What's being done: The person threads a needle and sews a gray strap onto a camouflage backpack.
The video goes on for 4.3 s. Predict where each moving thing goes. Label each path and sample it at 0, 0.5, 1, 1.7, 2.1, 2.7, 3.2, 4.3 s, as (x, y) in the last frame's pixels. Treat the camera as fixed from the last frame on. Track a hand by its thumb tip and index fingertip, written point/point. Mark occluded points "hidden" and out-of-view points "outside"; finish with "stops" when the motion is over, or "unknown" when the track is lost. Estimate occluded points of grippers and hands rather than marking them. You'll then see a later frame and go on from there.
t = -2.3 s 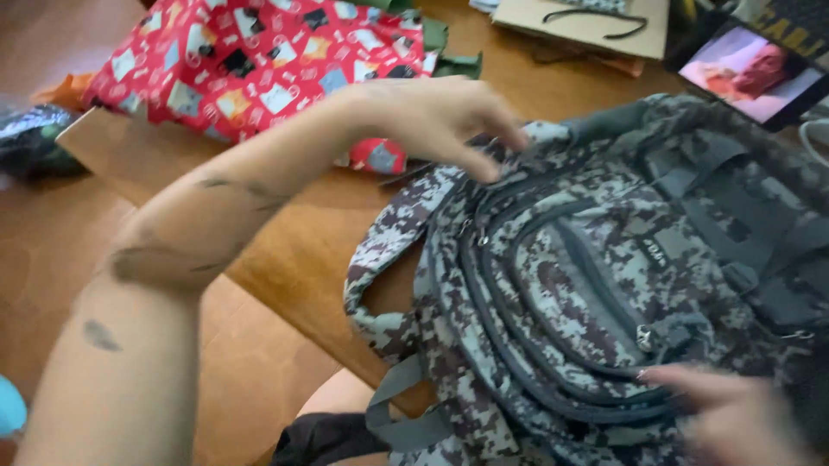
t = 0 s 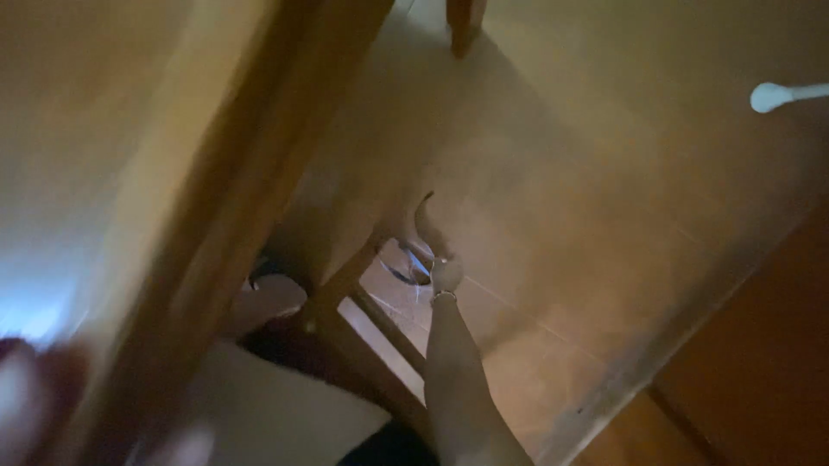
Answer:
long gray strap: (412, 259) (412, 259) (441, 256) hidden hidden hidden hidden hidden
right hand: (438, 255)/(442, 255) (465, 281)/(472, 284) (428, 257)/(435, 265) (401, 342)/(440, 392) (154, 346)/(206, 362) (114, 266)/(162, 312) (58, 331)/(109, 358) outside

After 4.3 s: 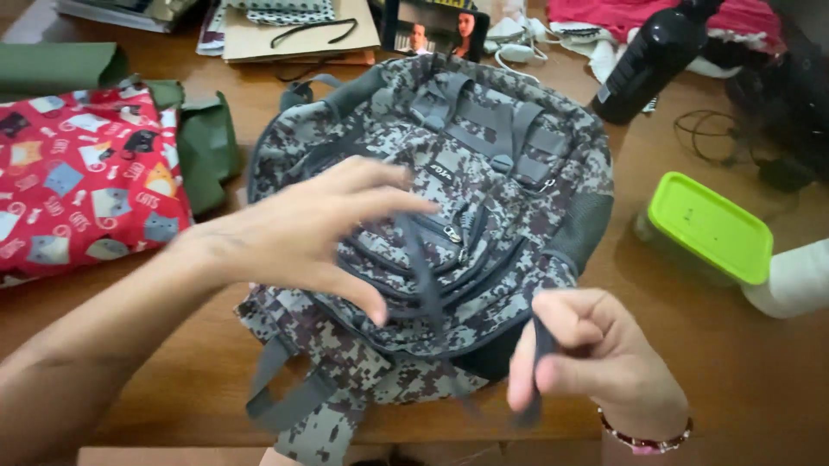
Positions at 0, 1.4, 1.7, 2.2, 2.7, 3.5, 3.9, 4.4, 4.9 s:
gray camouflage backpack: (430, 227) (417, 242) (414, 222) (405, 246) (402, 241) (410, 234) (411, 231) (420, 237) (419, 247)
long gray strap: (425, 278) (630, 220) (652, 126) (585, 86) (523, 151) (366, 253) (391, 278) (387, 271) (367, 284)
left hand: (383, 327)/(434, 229) (229, 78)/(254, 82) outside (460, 117)/(439, 112) (444, 105)/(427, 101) (382, 412)/(376, 402) (384, 446)/(385, 396) (494, 311)/(487, 285) (479, 343)/(493, 335)
right hand: (536, 364)/(597, 342) (565, 204)/(630, 263) (609, 129)/(652, 137) (641, 125)/(679, 163) (547, 184)/(604, 222) (508, 245)/(571, 246) (495, 291)/(560, 278) (521, 279)/(593, 259) (516, 311)/(567, 297)

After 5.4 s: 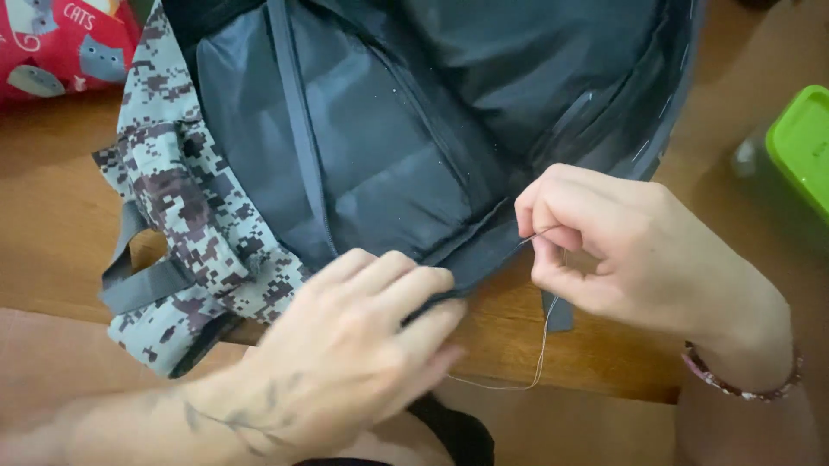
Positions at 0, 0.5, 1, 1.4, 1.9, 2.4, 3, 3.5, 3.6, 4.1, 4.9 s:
gray camouflage backpack: (402, 116) (401, 120) (399, 122) (402, 125) (405, 123) (405, 124) (404, 129) (424, 122) (426, 125) (420, 125) (427, 119)
long gray strap: (312, 188) (287, 185) (290, 181) (325, 192) (325, 186) (322, 184) (331, 195) (338, 173) (334, 178) (327, 190) (319, 179)
sewing needle with white thread: (535, 236) (524, 230) (527, 236) (505, 243) (534, 236) (527, 249) (522, 249) (542, 241) (545, 232) (542, 208) (526, 190)
left hand: (458, 340)/(449, 307) (453, 274)/(431, 289) (444, 282)/(447, 285) (436, 276)/(465, 260) (472, 272)/(457, 273) (427, 227)/(454, 226) (486, 248)/(457, 262) (475, 218)/(469, 237) (478, 211)/(467, 247) (473, 223)/(499, 218) (470, 221)/(503, 211)
right hand: (550, 241)/(593, 255) (522, 227)/(554, 243) (547, 246)/(578, 252) (547, 257)/(553, 258) (561, 243)/(562, 249) (546, 253)/(543, 245) (537, 264)/(579, 258) (548, 224)/(584, 240) (552, 221)/(570, 232) (541, 222)/(598, 225) (526, 201)/(570, 213)

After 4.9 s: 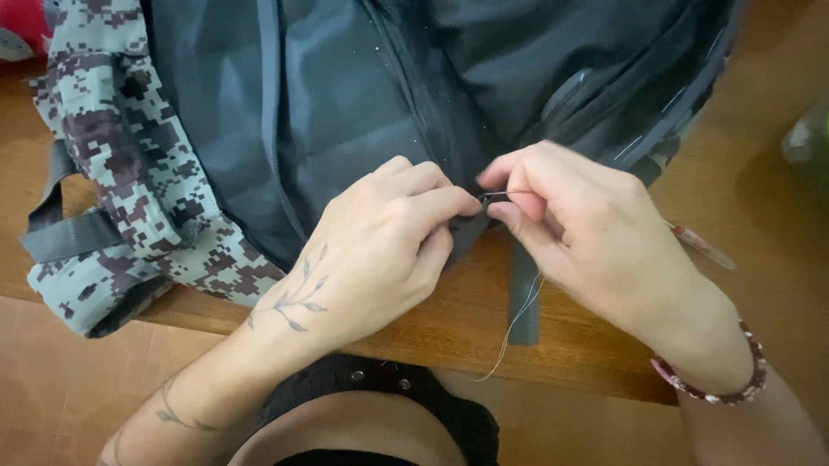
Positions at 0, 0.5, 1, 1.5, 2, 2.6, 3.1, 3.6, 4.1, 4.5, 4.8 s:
gray camouflage backpack: (402, 97) (391, 92) (398, 97) (407, 90) (387, 108) (387, 114) (377, 109) (378, 102) (381, 101) stops
long gray strap: (271, 149) (270, 151) (274, 150) (294, 173) (277, 190) (265, 183) (262, 181) (259, 175) (259, 174) (259, 172) (252, 173)
sewing needle with white thread: (500, 193) (527, 164) (551, 161) (539, 202) (547, 151) (554, 181) (486, 188) (486, 203) stops
left hand: (434, 218)/(472, 211) (459, 223)/(454, 222) (478, 216)/(467, 209) (469, 214)/(469, 229) (471, 210)/(462, 203) (469, 201)/(467, 211) (464, 192)/(462, 201) (462, 192)/(463, 204) (464, 194)/(464, 201) (468, 201)/(466, 202) (455, 214)/(465, 210)
right hand: (498, 205)/(541, 227) (503, 208)/(569, 220) (501, 211)/(586, 216) (504, 226)/(587, 235) (504, 211)/(600, 198) (557, 167)/(549, 182) (534, 217)/(502, 179) (506, 204)/(519, 215) (514, 203)/(519, 213) (502, 203)/(505, 201) (512, 198)/(507, 191)

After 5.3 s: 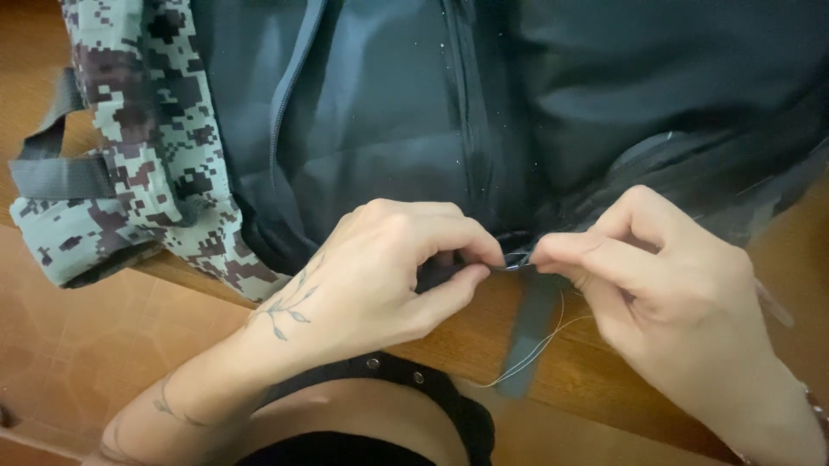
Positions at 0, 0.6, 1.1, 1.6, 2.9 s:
gray camouflage backpack: (438, 129) (437, 134) (436, 132) (433, 133) (432, 147)
long gray strap: (275, 168) (278, 169) (280, 167) (278, 169) (275, 193)
sewing needle with white thread: (517, 265) (516, 276) (493, 291) (493, 288) (482, 282)
left hand: (477, 267)/(494, 273) (481, 273)/(503, 283) (487, 276)/(506, 287) (481, 282)/(508, 262) (451, 303)/(449, 286)
right hand: (565, 251)/(542, 246) (565, 248)/(534, 253) (515, 286)/(519, 238) (494, 297)/(500, 296) (509, 282)/(507, 274)

